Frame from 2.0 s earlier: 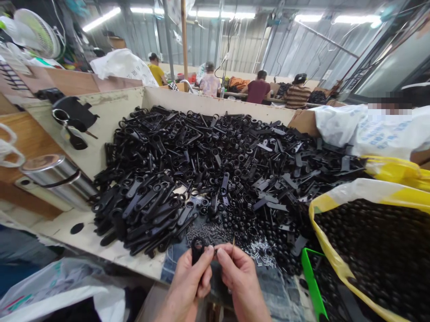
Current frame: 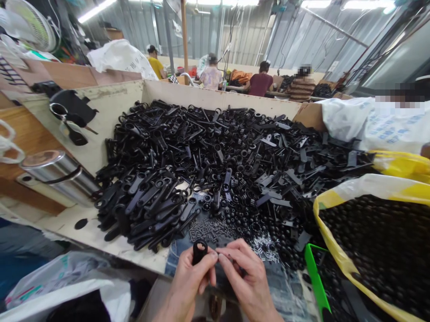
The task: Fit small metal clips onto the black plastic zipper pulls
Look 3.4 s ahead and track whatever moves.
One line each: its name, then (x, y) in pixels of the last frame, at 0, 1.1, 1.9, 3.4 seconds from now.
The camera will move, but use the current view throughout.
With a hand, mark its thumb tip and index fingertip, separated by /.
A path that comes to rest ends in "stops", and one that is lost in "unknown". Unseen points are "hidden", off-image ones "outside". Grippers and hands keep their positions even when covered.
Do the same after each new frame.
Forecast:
black plastic pull with ring end: (199, 254) (208, 276) (208, 268) (205, 258)
small metal clip: (218, 253) (229, 264) (216, 263) hidden
left hand: (218, 249)/(214, 260) (218, 290)/(223, 267) (214, 275)/(210, 251) (211, 256)/(212, 255)
right hand: (222, 255)/(214, 255) (234, 267)/(230, 268) (221, 264)/(217, 270) (222, 271)/(212, 279)

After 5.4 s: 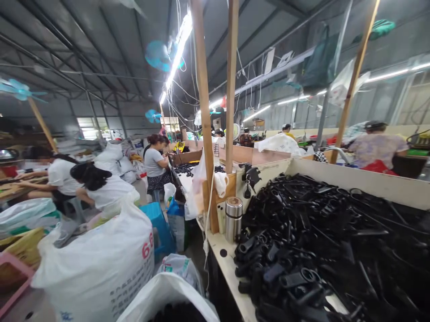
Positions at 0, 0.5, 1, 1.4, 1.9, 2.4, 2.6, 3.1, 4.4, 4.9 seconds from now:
black plastic pull with ring end: hidden hidden outside outside outside hidden hidden hidden (306, 288) hidden
flat black cover plate: hidden hidden hidden hidden outside hidden hidden hidden (306, 288) hidden

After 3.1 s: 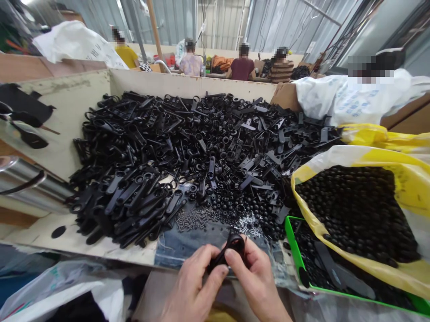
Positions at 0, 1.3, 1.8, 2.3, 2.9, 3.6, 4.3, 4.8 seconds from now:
black plastic pull with ring end: (224, 256) (124, 203) hidden hidden hidden hidden hidden hidden
black plastic pull with ring end: hidden hidden hidden hidden (187, 256) (196, 258) (203, 259) (206, 275)
flat black cover plate: (222, 258) (124, 203) hidden hidden hidden hidden hidden hidden
thin pick tool: (245, 243) hidden hidden hidden hidden hidden hidden (239, 277)
small round black insert: hidden hidden hidden hidden (239, 210) (207, 245) (207, 252) (211, 268)
left hand: (227, 267)/(228, 265) (129, 195)/(129, 187) (206, 184)/(201, 179) (200, 177)/(204, 167) (198, 240)/(205, 231) (206, 247)/(212, 242) (212, 260)/(215, 254) (211, 279)/(218, 280)

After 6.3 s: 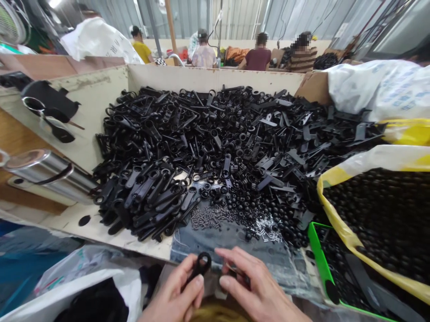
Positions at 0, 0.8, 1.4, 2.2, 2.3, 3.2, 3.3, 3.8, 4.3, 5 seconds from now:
black plastic pull with ring end: (198, 270) (215, 220) (204, 231) (196, 237) (200, 237) (214, 244) (216, 245) (219, 259) (220, 255) (215, 248)
thin pick tool: (232, 269) (229, 222) (219, 222) (230, 227) (240, 235) (257, 248) (259, 251) hidden hidden hidden
small metal clip: hidden hidden hidden hidden (228, 230) (231, 245) (233, 245) (237, 248) (225, 251) hidden
left hand: (205, 271)/(204, 258) (210, 223)/(215, 224) (202, 231)/(207, 234) (213, 232)/(209, 246) (217, 232)/(213, 244) (231, 240)/(227, 248) (233, 241)/(227, 250) (229, 261)/(231, 254) (229, 264)/(230, 247) (218, 254)/(213, 240)
right hand: (226, 270)/(217, 253) (234, 225)/(232, 230) (223, 222)/(221, 229) (232, 226)/(231, 234) (230, 228)/(228, 235) (234, 245)/(231, 249) (236, 248)/(232, 251) (241, 250)/(237, 251) (232, 251)/(227, 253) (231, 270)/(221, 252)

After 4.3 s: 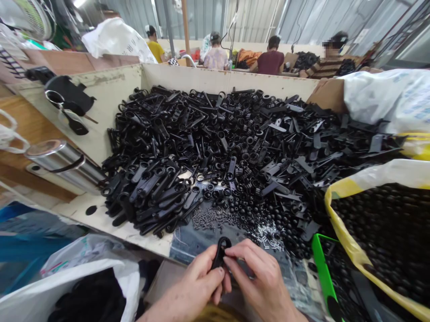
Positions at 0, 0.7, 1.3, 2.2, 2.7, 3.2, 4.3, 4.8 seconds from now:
black plastic pull with ring end: (218, 258) (214, 250) (214, 251) (212, 239) (211, 233) (209, 234) (229, 252) (228, 263)
flat black cover plate: hidden hidden hidden hidden (272, 178) (261, 199) (229, 254) (226, 264)
thin pick tool: hidden hidden hidden hidden hidden hidden (254, 253) (244, 253)
left hand: (227, 268)/(229, 251) (217, 257)/(212, 242) (221, 254)/(220, 247) unknown
right hand: (231, 255)/(226, 257) (229, 274)/(219, 255) (234, 263)/(220, 262) (278, 205)/(275, 209) (269, 184)/(272, 189) (259, 202)/(257, 205) (229, 252)/(233, 248) (226, 264)/(235, 270)

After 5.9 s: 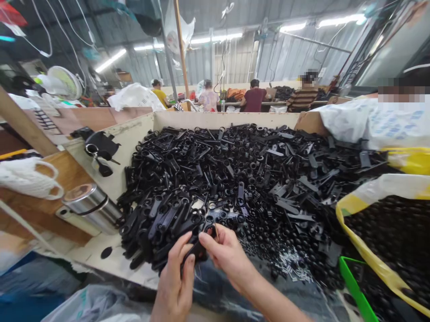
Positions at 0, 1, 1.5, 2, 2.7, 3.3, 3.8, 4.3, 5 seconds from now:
black plastic pull with ring end: hidden hidden hidden (242, 242) (246, 308) (248, 300) (250, 316) (255, 307) (239, 300)
small round black insert: hidden hidden (270, 216) (265, 244) (258, 299) (258, 296) (260, 309) (261, 301) (246, 292)
left hand: (195, 253)/(191, 236) (220, 214)/(226, 213) (244, 189)/(239, 186) (251, 238)/(238, 236) (255, 299)/(256, 297) (255, 294)/(260, 294) outside/(265, 316) (263, 313)/(269, 303) (244, 309)/(244, 289)
right hand: (198, 226)/(208, 239) (236, 218)/(237, 215) (268, 217)/(265, 214) (260, 247)/(253, 237) (258, 306)/(248, 285) (261, 302)/(252, 286) (266, 319)/(251, 306) (269, 306)/(263, 295) (246, 280)/(239, 279)

